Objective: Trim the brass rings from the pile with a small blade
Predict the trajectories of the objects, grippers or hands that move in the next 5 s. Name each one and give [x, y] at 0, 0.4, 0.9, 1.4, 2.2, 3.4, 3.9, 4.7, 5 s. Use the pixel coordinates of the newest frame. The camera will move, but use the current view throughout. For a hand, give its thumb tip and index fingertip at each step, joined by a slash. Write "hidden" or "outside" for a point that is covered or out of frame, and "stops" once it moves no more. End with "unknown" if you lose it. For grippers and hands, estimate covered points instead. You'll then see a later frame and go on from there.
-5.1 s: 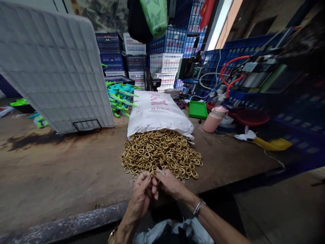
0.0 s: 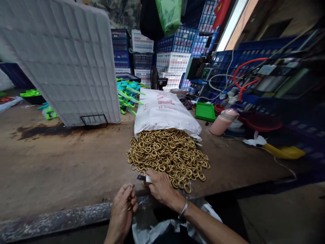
small white-handled blade: [146, 178] [159, 175] [162, 175] [164, 176] [159, 182] [139, 182] [150, 181] [169, 180] [169, 180]
brass ring: [145, 184] [151, 180] [153, 179] [155, 183] [154, 182] hidden hidden hidden hidden
left hand: [133, 185]/[132, 188] [149, 177]/[149, 182] [152, 178]/[153, 184] [157, 183]/[157, 186] [156, 180]/[155, 186] unknown
right hand: [151, 182]/[148, 180] [152, 173]/[155, 180] [154, 175]/[157, 183] [155, 175]/[156, 181] [163, 184]/[160, 187] [145, 186]/[146, 181] unknown

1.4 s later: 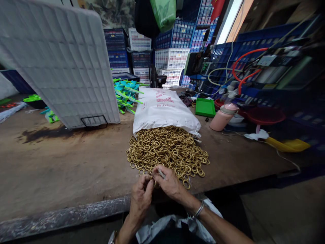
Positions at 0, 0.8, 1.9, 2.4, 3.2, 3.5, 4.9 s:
small white-handled blade: [161, 174] [158, 179] [138, 180] [148, 179] [167, 177] [167, 177] [139, 174]
brass ring: hidden hidden hidden hidden [160, 186] [158, 184] [130, 199]
right hand: [153, 172]/[155, 178] [161, 181]/[159, 184] [144, 183]/[145, 178] unknown

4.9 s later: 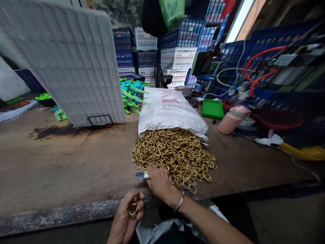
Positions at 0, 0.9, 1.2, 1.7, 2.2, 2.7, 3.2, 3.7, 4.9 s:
small white-handled blade: [144, 175] [150, 180] [162, 175] [167, 177] [161, 186] [160, 185] [151, 169] [145, 165] [160, 179]
brass ring: hidden hidden [154, 180] [158, 183] [157, 187] [157, 187] [139, 199] [133, 195] hidden
left hand: [134, 191]/[136, 196] [144, 180]/[145, 182] [152, 179]/[152, 184] [157, 182]/[157, 191] [158, 182]/[156, 187] [156, 186]/[155, 192] [140, 183]/[143, 190] [134, 181]/[136, 181] [149, 179]/[150, 182]
right hand: [150, 176]/[148, 174] [155, 183]/[149, 179] [154, 173]/[156, 182] [159, 176]/[160, 183] [169, 192]/[161, 190] [166, 190]/[160, 190] [159, 173]/[153, 170] [152, 165]/[149, 165] [154, 178]/[154, 180]

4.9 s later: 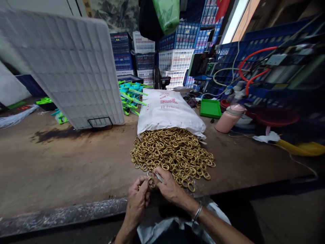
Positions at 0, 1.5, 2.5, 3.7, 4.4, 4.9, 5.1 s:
small white-handled blade: [159, 178] [177, 200] [190, 189] [187, 197] [180, 202] [187, 189] [183, 187]
brass ring: [151, 182] [172, 201] hidden hidden hidden hidden hidden
brass ring: hidden hidden hidden [178, 199] [176, 201] [181, 207] [177, 206]
left hand: [149, 178]/[150, 181] [174, 199]/[171, 208] [169, 209]/[166, 205] [180, 201]/[180, 211] [179, 200]/[176, 206] [182, 208]/[182, 215] [176, 202]/[176, 208]
right hand: [154, 177]/[154, 179] [183, 207]/[176, 204] [196, 194]/[190, 183] [179, 196]/[180, 202] [186, 207]/[180, 206] [193, 193]/[187, 187] [190, 193]/[184, 184]

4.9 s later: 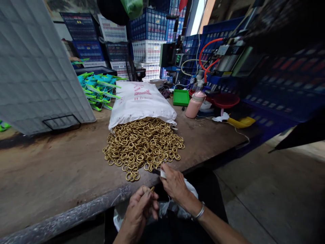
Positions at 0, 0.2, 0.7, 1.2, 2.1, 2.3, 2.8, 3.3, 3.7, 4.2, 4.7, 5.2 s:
small white-handled blade: [160, 173] [158, 172] [159, 177] [158, 174] [157, 174] [155, 179] [151, 184] [152, 185] [155, 163] [148, 160] [154, 161] [157, 169]
brass ring: hidden hidden [151, 179] [148, 181] [147, 182] [146, 182] [145, 184] [147, 185] [142, 191] [136, 190] hidden hidden
left hand: [151, 191]/[153, 198] [147, 187]/[149, 192] [144, 178]/[146, 177] [149, 179]/[148, 185] [145, 183]/[147, 189] [144, 183]/[146, 188] [145, 182]/[145, 187] [145, 186]/[145, 194] [143, 184]/[148, 191] [136, 179]/[140, 182] [145, 169]/[144, 169] [145, 173]/[147, 178]
right hand: [165, 175]/[161, 171] [164, 176]/[158, 169] [152, 178]/[153, 181] [150, 175]/[151, 182] [150, 177]/[149, 181] [153, 181]/[151, 184] [157, 187]/[150, 186] [156, 190]/[150, 191] [160, 167]/[155, 162] [153, 161]/[150, 159] [148, 162]/[148, 165] [151, 168]/[152, 173]

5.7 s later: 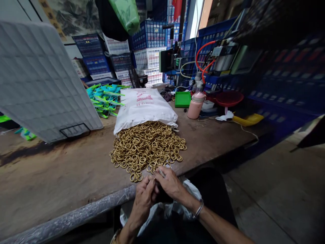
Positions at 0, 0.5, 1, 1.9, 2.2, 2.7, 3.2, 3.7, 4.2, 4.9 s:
small white-handled blade: [161, 173] [165, 174] [159, 181] [153, 164] [153, 163] [157, 170] [161, 170] [157, 180] [159, 172] [159, 171]
brass ring: [154, 178] [156, 181] [152, 181] [144, 190] [143, 186] hidden hidden hidden hidden hidden
brass ring: hidden hidden hidden hidden hidden [150, 174] [152, 177] [150, 180] [148, 193] [147, 189]
left hand: [154, 177]/[157, 190] [156, 180]/[158, 187] [152, 178]/[153, 186] [147, 180]/[149, 177] [146, 175]/[146, 178] [151, 175]/[152, 178] [151, 178]/[152, 183] [150, 178]/[150, 187] [148, 183]/[152, 188] [149, 176]/[151, 181]
right hand: [156, 171]/[158, 178] [158, 172]/[161, 180] [161, 184]/[157, 186] [156, 166]/[155, 164] [157, 165]/[154, 163] [151, 168]/[154, 175] [154, 170]/[156, 178] [164, 184]/[157, 181] [160, 175]/[157, 171] [164, 174]/[159, 173]

